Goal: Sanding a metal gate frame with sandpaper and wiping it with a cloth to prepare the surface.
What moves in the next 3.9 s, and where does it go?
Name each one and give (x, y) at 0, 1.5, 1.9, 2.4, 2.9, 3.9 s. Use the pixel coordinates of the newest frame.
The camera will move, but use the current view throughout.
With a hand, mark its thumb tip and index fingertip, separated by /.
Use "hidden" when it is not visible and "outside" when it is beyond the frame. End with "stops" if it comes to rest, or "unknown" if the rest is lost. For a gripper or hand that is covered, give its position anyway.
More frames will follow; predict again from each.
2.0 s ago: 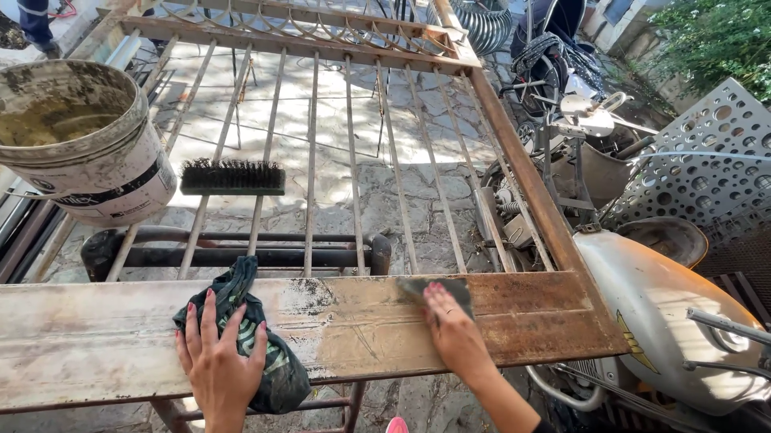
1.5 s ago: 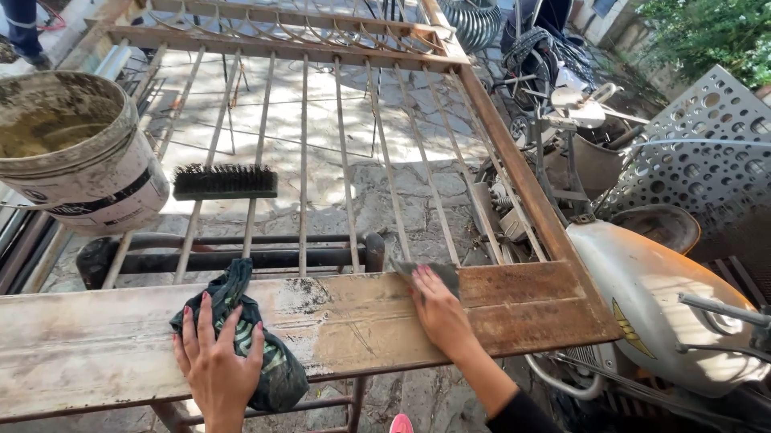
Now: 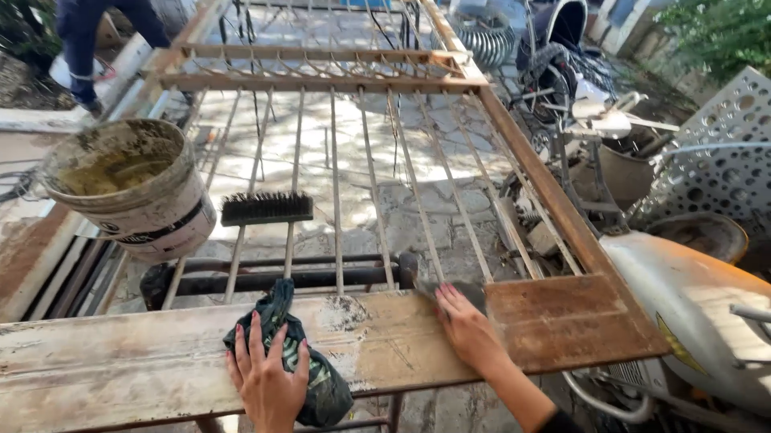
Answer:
sheet of sandpaper: (455, 298) (468, 303) (476, 308) (472, 294) (463, 316) (487, 309)
right hand: (439, 312)/(436, 290) (457, 319)/(452, 298) (462, 324)/(460, 303) (454, 307)/(451, 288) (450, 339)/(446, 310) (470, 327)/(470, 301)

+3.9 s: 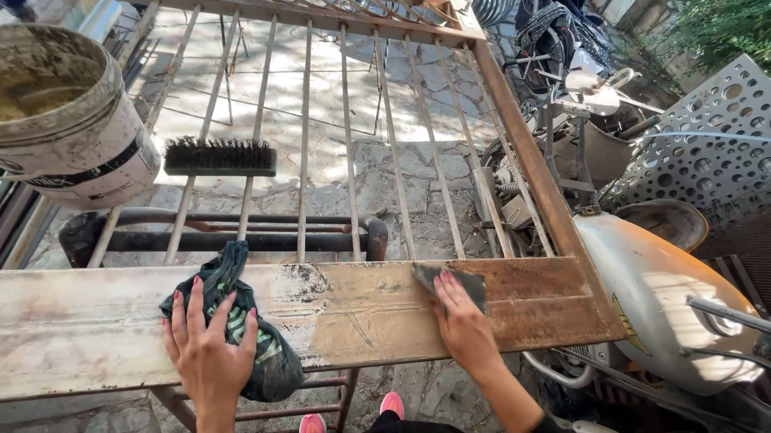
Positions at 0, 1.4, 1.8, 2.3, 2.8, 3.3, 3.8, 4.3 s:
sheet of sandpaper: (453, 287) (432, 332) (428, 340) (450, 344) (448, 331) (425, 340) (428, 347) (412, 337)
right hand: (434, 305)/(437, 278) (422, 358)/(415, 330) (414, 373)/(412, 339) (442, 371)/(435, 344) (437, 357)/(432, 330) (419, 367)/(411, 343) (426, 380)/(414, 356) (407, 369)/(398, 340)

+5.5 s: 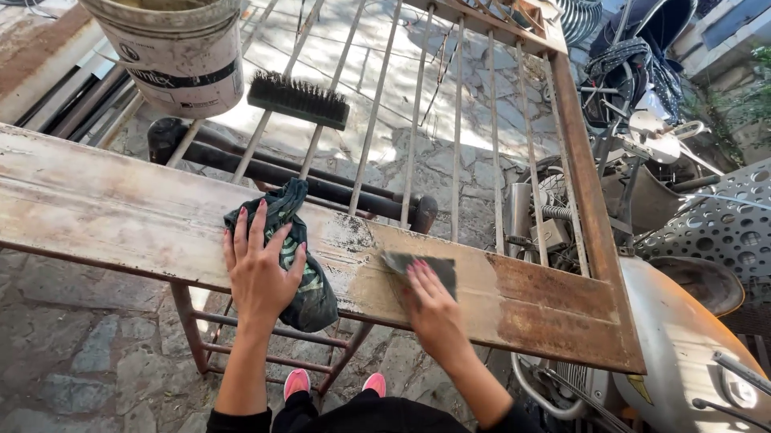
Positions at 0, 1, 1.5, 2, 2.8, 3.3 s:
dark green cloth: (286, 254) (285, 252) (279, 242) (294, 247) (354, 272) (485, 306)
sheet of sandpaper: (423, 275) (378, 311) (571, 316) (561, 306) (581, 308) (605, 306)
left hand: (301, 250)/(289, 226) (305, 249)/(291, 224) (331, 268)/(296, 238) (332, 271)/(342, 254) (373, 264)/(374, 234) (515, 299)/(508, 269)
right hand: (404, 292)/(407, 269) (362, 346)/(357, 316) (580, 330)/(568, 338) (563, 320)/(559, 317) (586, 322)/(586, 314) (612, 316)/(611, 313)

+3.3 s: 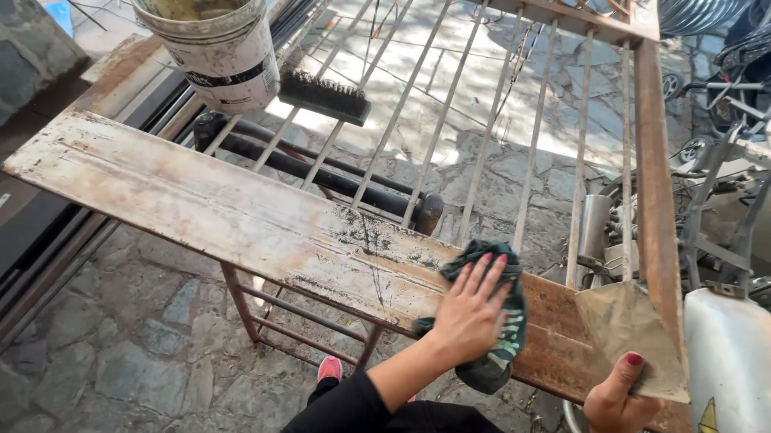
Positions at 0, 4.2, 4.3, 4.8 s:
dark green cloth: (479, 315) (334, 256) (380, 276) (479, 309)
sheet of sandpaper: (631, 339) (681, 375) (662, 356) (593, 322)
left hand: (512, 313)/(513, 279) (352, 262)/(353, 236) (396, 287)/(399, 256) (496, 329)/(497, 297)
right hand: (634, 352)/(641, 349) (690, 395)/(681, 404) (675, 373)/(677, 371) (651, 320)/(610, 293)

